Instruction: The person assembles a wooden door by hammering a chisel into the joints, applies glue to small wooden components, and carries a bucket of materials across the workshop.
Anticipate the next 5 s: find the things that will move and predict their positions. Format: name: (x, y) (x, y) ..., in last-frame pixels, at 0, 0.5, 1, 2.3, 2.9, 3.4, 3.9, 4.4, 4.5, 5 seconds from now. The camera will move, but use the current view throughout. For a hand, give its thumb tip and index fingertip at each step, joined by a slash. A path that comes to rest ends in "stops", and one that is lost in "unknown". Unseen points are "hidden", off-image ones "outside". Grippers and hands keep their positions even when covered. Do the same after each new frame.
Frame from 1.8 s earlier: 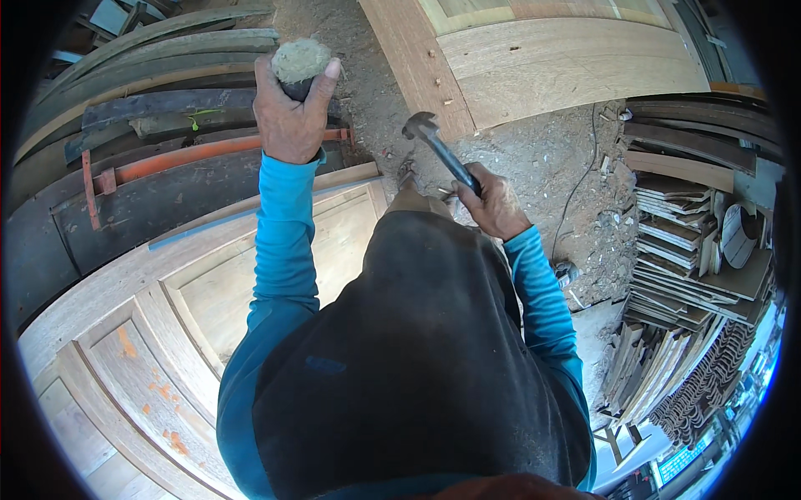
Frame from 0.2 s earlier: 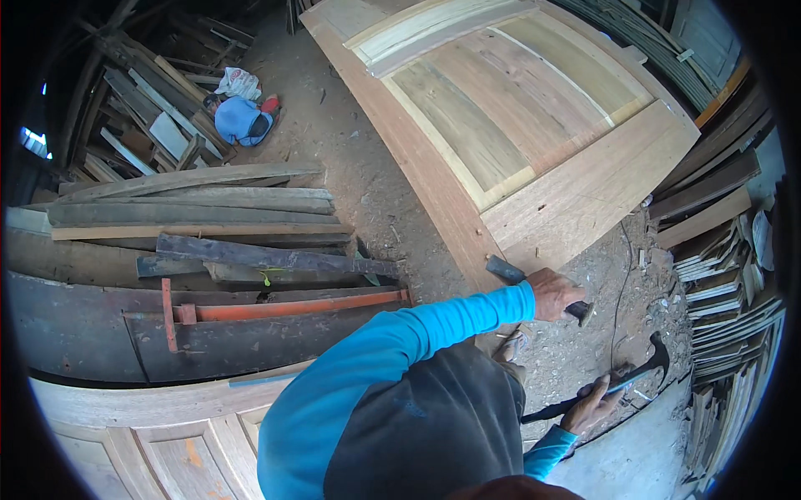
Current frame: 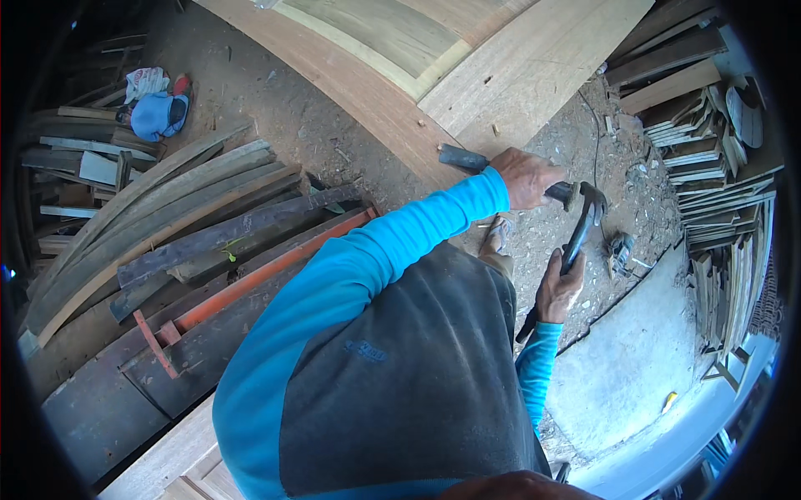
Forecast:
wide chisel with black handle: (511, 175) (513, 180) (496, 146) (496, 154) (498, 126) (367, 93) (364, 99) (366, 110) (368, 111) (372, 118)
claw hammer with dark handle: (571, 250) (587, 278) (591, 283) (547, 247) (576, 269) (580, 213) (437, 20) hidden hidden hidden
left hand: (549, 201)/(553, 183) (549, 207)/(555, 189) (543, 153)/(534, 131) (543, 196)/(547, 169) (547, 131)/(540, 105) (337, 63)/(324, 69) (342, 75)/(329, 83) (341, 84)/(334, 93) (344, 86)/(337, 95) (343, 98)/(343, 103)
right hand: (565, 252)/(571, 253) (576, 266)/(577, 269) (588, 266)/(585, 268) (534, 253)/(542, 256) (569, 255)/(569, 260) (567, 207)/(569, 210) (453, 40)/(457, 24) (284, 66)/(284, 56) (253, 72)/(255, 60) (267, 64)/(266, 54)

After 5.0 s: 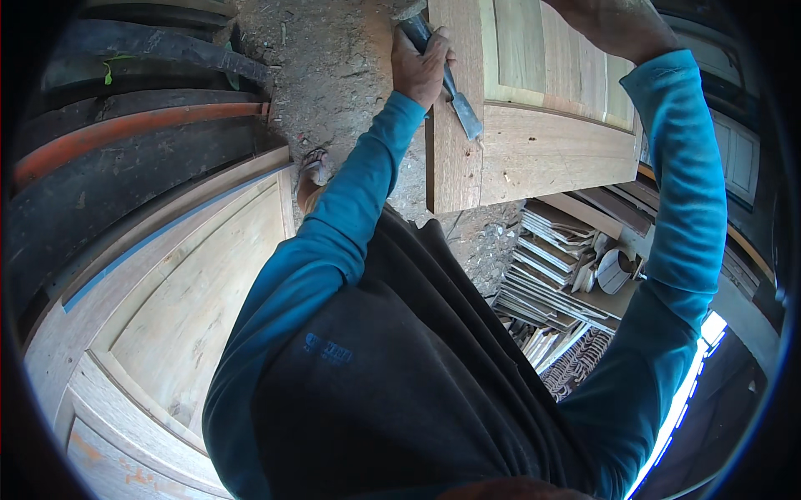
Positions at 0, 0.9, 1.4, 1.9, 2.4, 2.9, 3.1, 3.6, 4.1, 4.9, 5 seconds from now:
wide chisel with black handle: (441, 74) (413, 189) (424, 192) (427, 128) (378, 77) outside outside outside outside outside outside
claw hammer with dark handle: hidden (516, 224) (509, 217) (520, 193) (461, 137) (508, 36) outside outside outside outside outside
left hand: (443, 33)/(432, 33) (414, 204)/(453, 193) (415, 208)/(452, 184) (429, 152)/(446, 129) (377, 88)/(398, 83) outside outside outside outside outside outside
right hand: outside (504, 240)/(507, 238) (498, 231)/(497, 227) (510, 196)/(498, 201) (446, 150)/(448, 160) (493, 41)/(489, 53) outside/(463, 7) outside outside outside outside

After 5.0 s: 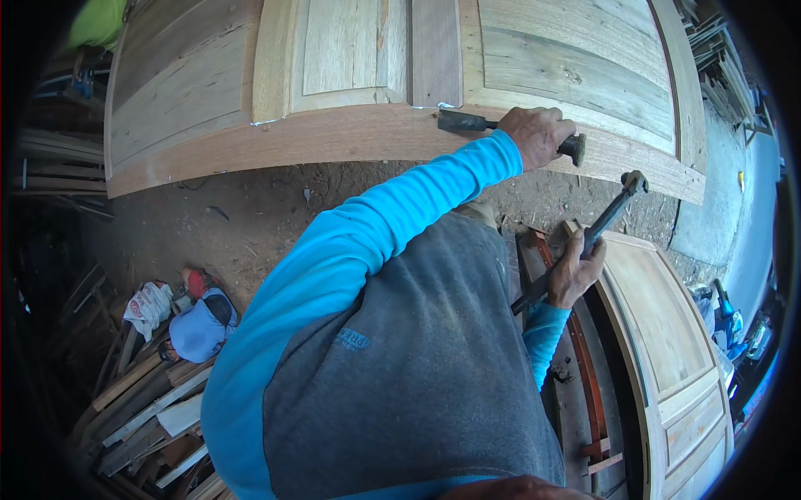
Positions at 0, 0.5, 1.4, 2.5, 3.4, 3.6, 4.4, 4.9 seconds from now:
wide chisel with black handle: (512, 134) (505, 135) (492, 44) (366, 120) (330, 110) (323, 108) (337, 115) (338, 111)
claw hammer with dark handle: (589, 237) (562, 217) (587, 216) (288, 129) (537, 131) (584, 167) (466, 205) (435, 174)
left hand: (561, 151)/(562, 133) (552, 154)/(556, 136) (534, 32)/(521, 21) (358, 113)/(354, 105) (381, 100)/(361, 80) (367, 101)/(348, 85) (376, 113)/(369, 97) (374, 109)/(369, 95)
right hand: (575, 230)/(584, 227) (557, 219)/(564, 220) (573, 212)/(573, 214) (296, 115)/(276, 113) (534, 159)/(543, 145) (571, 185)/(577, 179) (450, 192)/(455, 194) (415, 176)/(425, 178)

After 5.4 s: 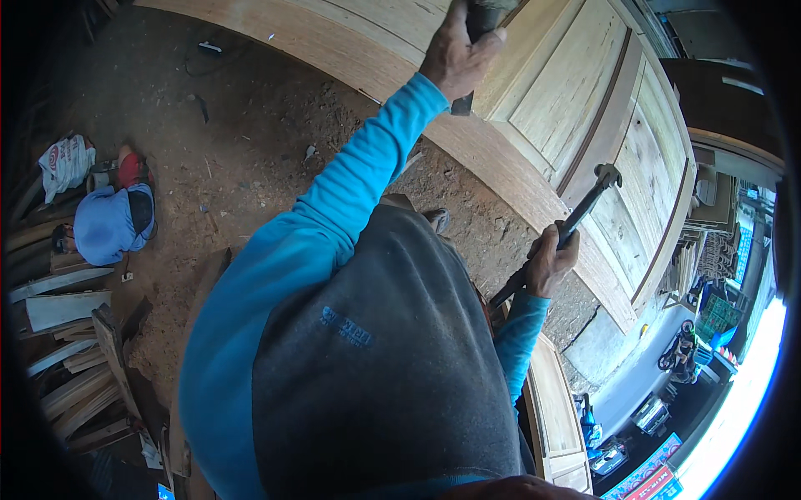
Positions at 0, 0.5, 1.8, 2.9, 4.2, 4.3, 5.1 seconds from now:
wide chisel with black handle: (473, 50) (422, 65) (415, 83) (314, 285) (181, 234) (180, 233) (88, 132)
claw hammer with dark handle: (563, 230) (531, 75) outside (435, 232) (149, 37) (144, 39) (91, 55)
left hand: (501, 42)/(485, 20) (419, 40)/(401, 39) (416, 65)/(419, 65) (324, 283)/(305, 282) (185, 222)/(185, 230) (183, 219)/(183, 228) (94, 123)/(93, 133)
right hand: (554, 226)/(555, 224) (530, 105)/(540, 96) outside (437, 253)/(449, 249) (141, 50)/(149, 54) (136, 51)/(145, 54) (86, 62)/(95, 57)

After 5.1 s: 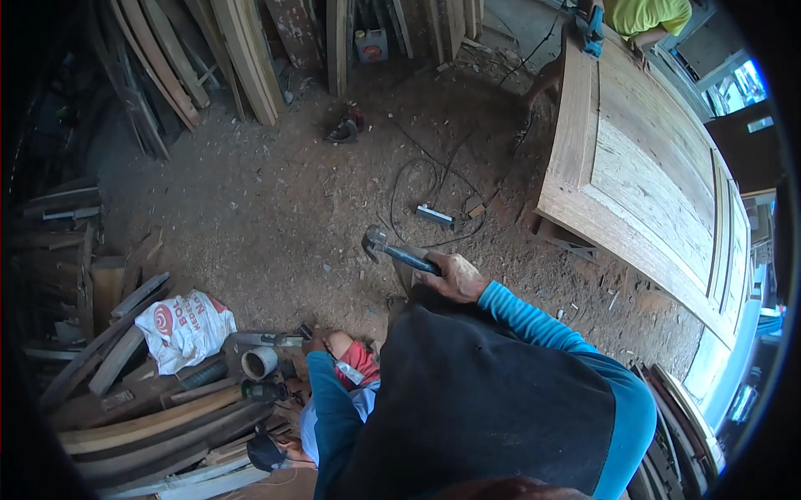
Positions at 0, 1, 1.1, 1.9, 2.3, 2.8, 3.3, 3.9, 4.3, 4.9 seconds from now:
wide chisel with black handle: (308, 334) (246, 219) (232, 197) (244, 173) (274, 136) (287, 113) (317, 80) (402, 28) (453, 27) (532, 12)
claw hammer with dark handle: (416, 261) (411, 226) (399, 251) hidden hidden hidden (414, 156) hidden hidden hidden
left hand: (319, 323)/(321, 336) (257, 220)/(251, 225) (240, 199)/(235, 203) (249, 177)/(246, 178) (276, 140)/(272, 138) (290, 116)/(283, 115) (327, 83)/(316, 85) (407, 30)/(398, 30) (448, 25)/(443, 25) (531, 13)/(529, 14)
right hand: (422, 277)/(425, 265) (394, 232)/(404, 223) (381, 256)/(389, 257) (325, 254)/(332, 266) (331, 262)/(337, 273) (369, 222)/(369, 227) (412, 147)/(418, 160) unknown

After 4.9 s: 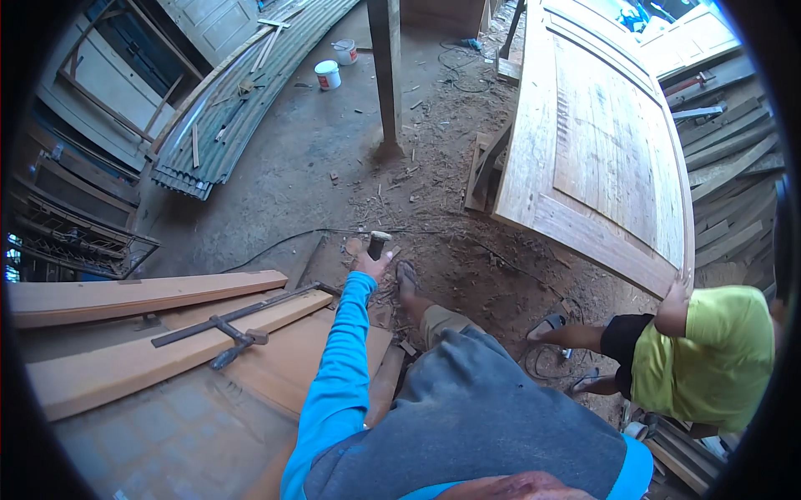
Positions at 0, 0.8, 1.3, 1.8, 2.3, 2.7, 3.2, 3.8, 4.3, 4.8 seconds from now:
wide chisel with black handle: (376, 249) (282, 146) (254, 114) (286, 93) (346, 27) outside (521, 15) (536, 34) stops
claw hammer with dark handle: hidden hidden hidden hidden hidden (414, 76) (462, 67) (477, 42) (505, 24) (508, 29)
left hand: (388, 254)/(376, 254) (317, 244)/(308, 259) (261, 114)/(248, 118) (295, 91)/(287, 92) (352, 29)/(350, 26) outside (509, 13)/(518, 12) (533, 36)/(538, 37) (540, 34)/(547, 35) (539, 37)/(546, 37)

